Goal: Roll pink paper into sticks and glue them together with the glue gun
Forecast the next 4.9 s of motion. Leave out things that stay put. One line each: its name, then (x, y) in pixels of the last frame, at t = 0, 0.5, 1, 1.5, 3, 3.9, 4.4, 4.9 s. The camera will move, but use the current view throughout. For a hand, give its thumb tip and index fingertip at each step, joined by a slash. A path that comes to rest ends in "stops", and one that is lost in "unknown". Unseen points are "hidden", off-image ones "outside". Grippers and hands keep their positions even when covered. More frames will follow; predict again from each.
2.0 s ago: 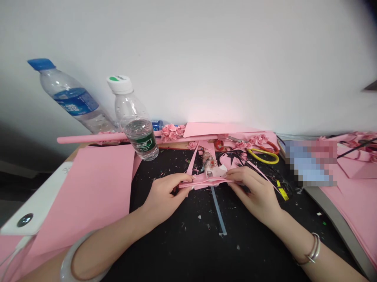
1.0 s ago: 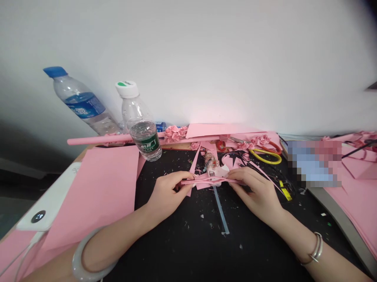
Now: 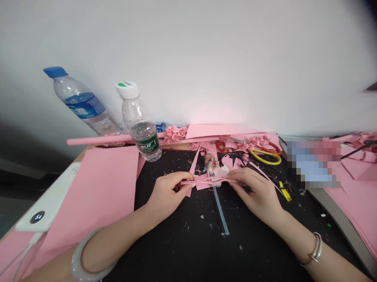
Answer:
left hand: (188, 183)/(195, 181) (189, 184)/(195, 182) (187, 184)/(195, 181) (187, 184)/(196, 181) (190, 181)/(198, 178) (190, 182)/(198, 182) (190, 184)/(197, 182) (191, 184)/(199, 188)

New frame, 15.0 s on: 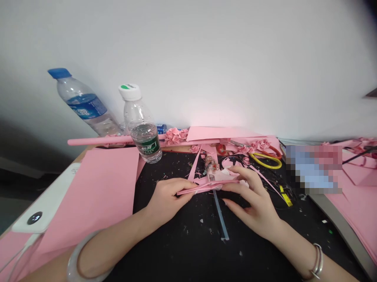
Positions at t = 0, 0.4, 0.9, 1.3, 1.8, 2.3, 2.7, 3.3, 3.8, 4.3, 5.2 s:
folded pink paper piece: (209, 185) (209, 189) (208, 189) (205, 186) (205, 184) (217, 194) (205, 183) (204, 183) (204, 182) (209, 189) (211, 190)
left hand: (192, 190)/(198, 188) (194, 193)/(201, 192) (194, 192)/(200, 191) (191, 189)/(198, 188) (193, 189)/(198, 189) (202, 199)/(208, 198) (192, 188)/(198, 187) (191, 187)/(197, 187) (189, 187)/(196, 186) (193, 191)/(200, 190) (197, 193)/(201, 191)
right hand: (228, 196)/(224, 190) (224, 204)/(217, 192) (223, 205)/(219, 202) (227, 198)/(227, 200) (231, 198)/(225, 196) (214, 208)/(210, 204) (225, 209)/(221, 213) (236, 191)/(239, 203) (230, 197)/(229, 193) (230, 188)/(224, 188) (235, 187)/(228, 188)

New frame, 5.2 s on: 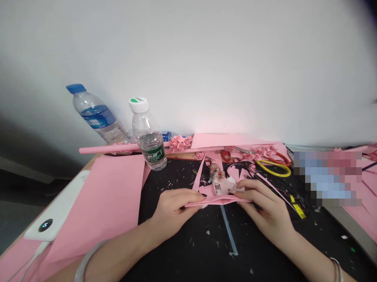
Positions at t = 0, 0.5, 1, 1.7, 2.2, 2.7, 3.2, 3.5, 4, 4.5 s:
folded pink paper piece: (218, 201) (220, 203) (220, 203) (219, 201) (220, 201) (220, 201) (220, 201) (219, 200) (216, 190) (215, 198)
left hand: (204, 203)/(208, 202) (205, 207)/(209, 205) (205, 207)/(209, 206) (204, 204)/(207, 204) (202, 202)/(208, 204) (203, 205)/(207, 206) (203, 205)/(208, 206) (205, 204)/(209, 201) (199, 196)/(202, 195) (205, 206)/(209, 205)
right hand: (243, 198)/(236, 199) (242, 199)/(237, 199) (242, 199)/(238, 199) (240, 198)/(236, 198) (240, 198)/(235, 199) (241, 198)/(236, 199) (240, 198)/(236, 199) (240, 197)/(235, 198) (243, 195)/(239, 178) (224, 227)/(213, 200)

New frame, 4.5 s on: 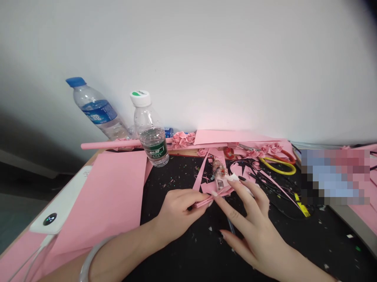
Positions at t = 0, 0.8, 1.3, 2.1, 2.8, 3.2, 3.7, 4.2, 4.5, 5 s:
left hand: (207, 202)/(211, 202) (206, 202)/(210, 201) (206, 202)/(208, 207) (205, 202)/(212, 199) (208, 203)/(208, 211) (211, 204)/(214, 205) (211, 203)/(211, 207) (213, 209)/(210, 213) (212, 207)/(209, 214) (206, 201)/(209, 203)
right hand: (226, 223)/(215, 196) (246, 220)/(236, 216) (225, 228)/(208, 201) (253, 211)/(248, 219) (225, 229)/(210, 203) (227, 231)/(226, 238) (230, 218)/(215, 196) (223, 232)/(207, 211) (223, 235)/(206, 213) (243, 218)/(242, 228)

